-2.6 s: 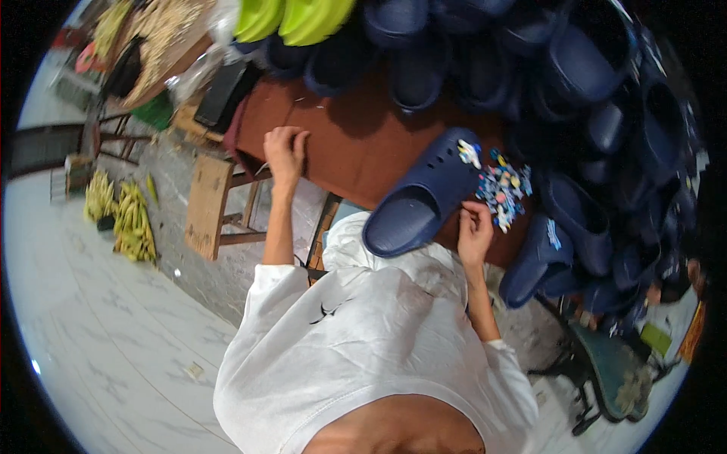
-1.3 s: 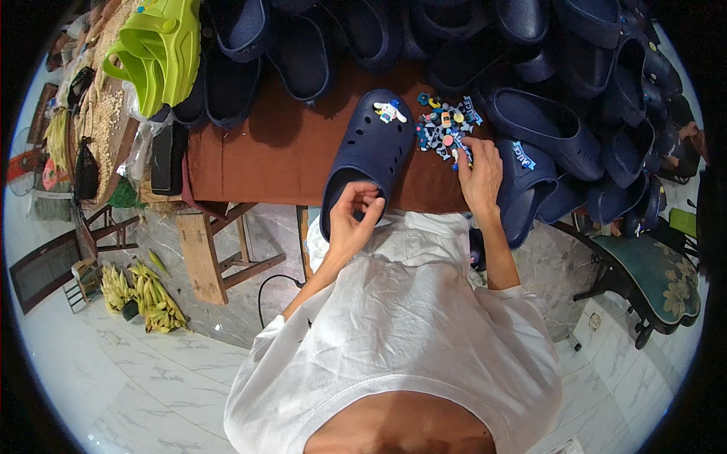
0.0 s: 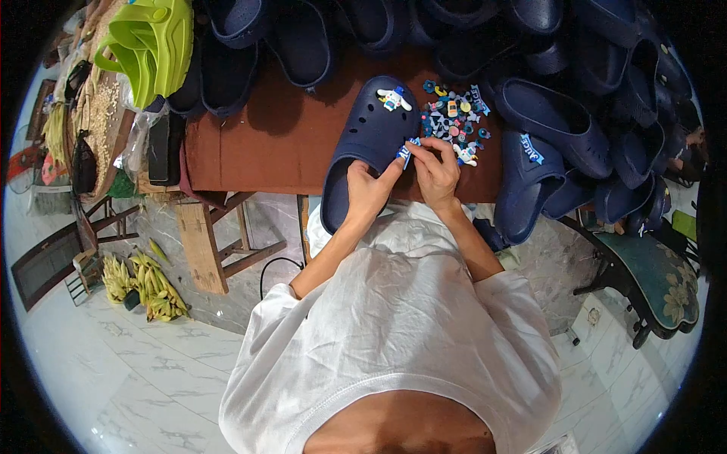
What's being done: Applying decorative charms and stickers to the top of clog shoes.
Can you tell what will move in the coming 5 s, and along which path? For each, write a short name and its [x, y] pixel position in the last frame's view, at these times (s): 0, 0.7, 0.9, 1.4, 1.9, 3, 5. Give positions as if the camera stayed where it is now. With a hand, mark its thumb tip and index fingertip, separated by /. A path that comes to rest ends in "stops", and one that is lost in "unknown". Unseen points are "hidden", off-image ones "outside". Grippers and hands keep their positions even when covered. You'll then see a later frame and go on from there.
blue lettered banner charm: [407, 152] [406, 149] [404, 150] [401, 149] [401, 150] [403, 154] [404, 167]
orange and white charm: [452, 108] [452, 108] [452, 108] [452, 108] [452, 108] [431, 112] [360, 128]
left hand: [397, 157]/[395, 159] [397, 161]/[394, 162] [396, 160]/[393, 166] [393, 160]/[380, 182] [400, 159]/[393, 162] [348, 137]/[362, 128] [351, 146]/[363, 133]
right hand: [417, 155]/[410, 143] [403, 155]/[405, 139] [402, 154]/[403, 141] [399, 152]/[403, 141] [429, 155]/[435, 141] [436, 116]/[434, 109] [364, 122]/[366, 117]

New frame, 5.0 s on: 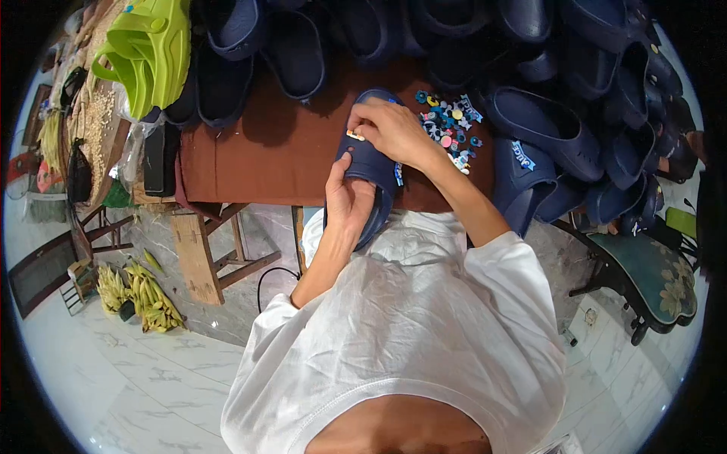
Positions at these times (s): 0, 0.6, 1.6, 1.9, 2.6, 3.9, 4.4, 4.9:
navy clog with white cartoon charm: [368, 166] [363, 163] [366, 161] [363, 159] [364, 158] [325, 169] [331, 173] [330, 174]
navy clog: hidden hidden hidden hidden hidden outside outside [572, 46]
blue lettered banner charm: [399, 174] hidden hidden hidden [400, 159] [353, 167] [357, 170] [359, 174]
orange and white charm: [356, 135] [356, 129] [356, 130] [355, 130] [354, 129] [303, 143] [313, 146] [313, 147]
left hand: [347, 153]/[359, 140] [347, 150]/[354, 138] [352, 154]/[364, 138] [350, 153]/[362, 137] [381, 169]/[382, 155] [329, 176]/[328, 169] [338, 181]/[334, 170] [338, 183]/[335, 180]
right hand: [360, 129]/[361, 124] [366, 154]/[358, 131] [377, 144]/[369, 123] [374, 148]/[366, 126] [389, 190]/[398, 153] [435, 140]/[461, 108] [590, 21]/[584, 21] [531, 133]/[541, 108]

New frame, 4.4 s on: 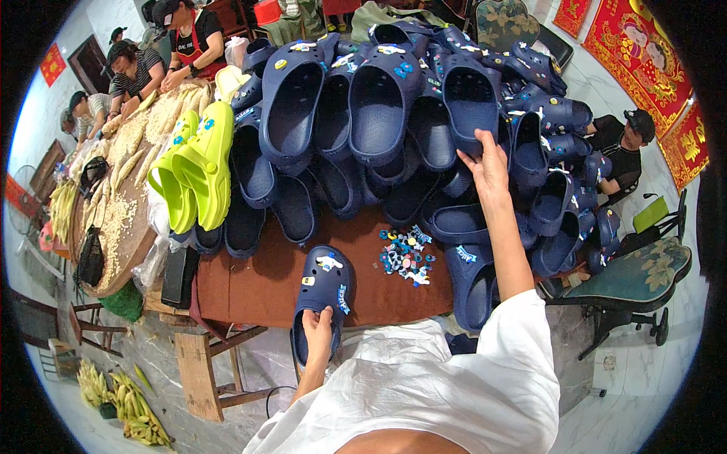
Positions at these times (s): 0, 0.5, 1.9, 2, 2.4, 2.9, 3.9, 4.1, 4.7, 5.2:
navy clog with white cartoon charm: [323, 302] [322, 301] [273, 289] stops
navy clog: [470, 95] [468, 158] [341, 287] [341, 287] [341, 287] hidden hidden hidden hidden hidden
blue lettered banner charm: [342, 299] [344, 300] [288, 278] stops
orange and white charm: [308, 280] [308, 281] [257, 268] stops
white cartoon puppy charm: [419, 276] [419, 276] [419, 276] [419, 276] [417, 274] [418, 287] [393, 270] [368, 256] [366, 257] [364, 261]
left hand: [329, 307]/[325, 300] [329, 308]/[326, 306] [275, 300]/[263, 293] [283, 310]/[270, 301] [352, 314]/[354, 304] unknown
right hand: [476, 130]/[476, 131] [459, 235]/[463, 214] [368, 334]/[370, 327] [398, 306]/[396, 302] [423, 281]/[420, 268] [419, 291]/[422, 278] [398, 281]/[397, 266] [369, 268]/[373, 248] [364, 263]/[370, 250] [367, 261]/[370, 254]

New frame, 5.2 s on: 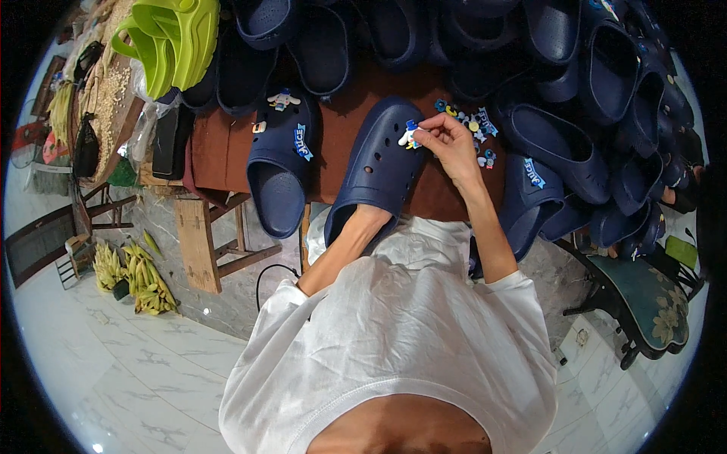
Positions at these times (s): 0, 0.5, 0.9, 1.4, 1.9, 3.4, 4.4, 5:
white cartoon puppy charm: [410, 135] [410, 135] [403, 132] [399, 129] stops
round pink charm: [460, 152] [460, 152] [460, 152] [460, 152] [460, 152] [465, 157] [396, 185] [397, 182]
right hand: [413, 135]/[418, 127] [411, 137]/[423, 123] [405, 146]/[420, 129] [398, 143]/[412, 126] [479, 152]/[482, 141] [466, 157]/[469, 152] [396, 184]/[402, 182] [432, 150]/[434, 142]

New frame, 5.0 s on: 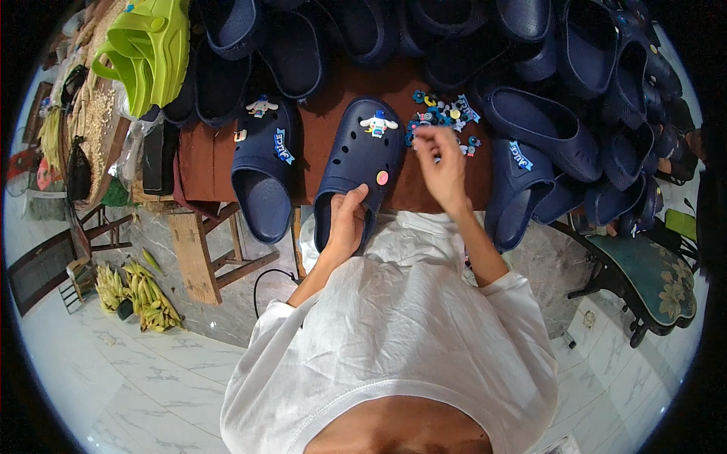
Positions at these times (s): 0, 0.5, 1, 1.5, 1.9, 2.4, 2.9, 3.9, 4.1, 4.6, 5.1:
white cartoon puppy charm: [378, 124] [382, 123] [387, 122] [406, 127] [404, 128] [402, 128] [396, 130] [381, 117] stops
round yellow charm: [454, 113] [440, 110] [376, 155] [363, 169] [358, 168] [354, 168] [350, 168] [341, 153] stops
small green and red charm: hidden hidden hidden hidden hidden hidden hidden hidden hidden [440, 107] [394, 134]
left hand: [360, 181]/[364, 199] [340, 175]/[354, 164] [338, 169]/[351, 160] [354, 175]/[367, 165] [352, 176]/[364, 170] [349, 178]/[364, 169] [338, 178]/[354, 167] [340, 170]/[349, 157] [349, 170]/[354, 157] [386, 174]/[378, 155] [382, 179]/[381, 162]
right hand: [415, 142]/[417, 134] [429, 105]/[435, 97] [382, 153]/[376, 143] [369, 165]/[369, 156] [366, 175]/[365, 162] [373, 184]/[360, 161] [360, 177]/[349, 160] [435, 100]/[439, 92] [431, 101]/[438, 92] [431, 106]/[437, 99] [397, 143]/[399, 134]

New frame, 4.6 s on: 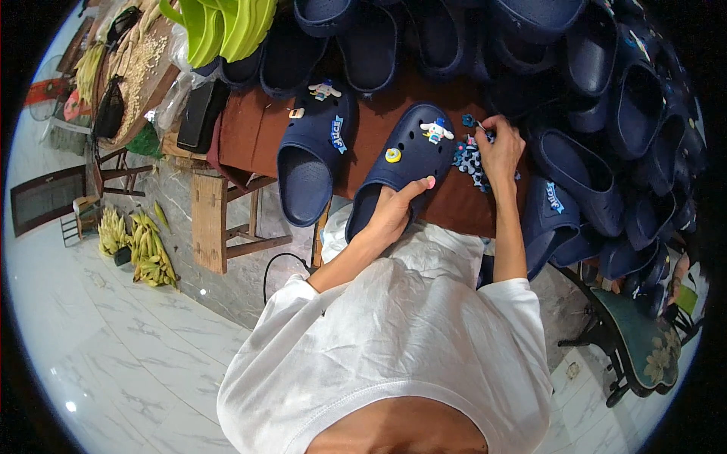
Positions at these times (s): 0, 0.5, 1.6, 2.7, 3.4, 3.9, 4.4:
navy clog with white cartoon charm: [315, 148] [315, 148] [315, 148] [315, 148] [312, 149] [250, 160] [248, 142]
navy clog: [401, 173] [398, 172] [399, 173] [400, 176] [400, 180] [404, 178] [384, 180]
blue lettered banner charm: [337, 134] [337, 134] [337, 134] [337, 134] [340, 133] [268, 144] [263, 128]
orange and white charm: [296, 112] [296, 112] [296, 112] [296, 112] [298, 113] [235, 129] [234, 112]
white cartoon puppy charm: [436, 131] [435, 130] [433, 131] [434, 127] [438, 128] [442, 126] [418, 126]
round yellow charm: [393, 155] [390, 154] [389, 156] [393, 154] [400, 150] [406, 148] [384, 151]
small green and red charm: [487, 133] [443, 148] [438, 153] hidden hidden hidden hidden
left hand: [428, 184]/[422, 165] [423, 188]/[425, 173] [419, 193]/[423, 178] [404, 180]/[414, 178] [348, 161]/[327, 156] [273, 163]/[261, 163] [263, 147]/[246, 141]
right hand: [480, 130]/[486, 125] [444, 158]/[448, 150] [442, 154]/[443, 147] [433, 138]/[445, 120] [408, 206]/[449, 164] [410, 205]/[453, 165] [399, 211]/[432, 169]

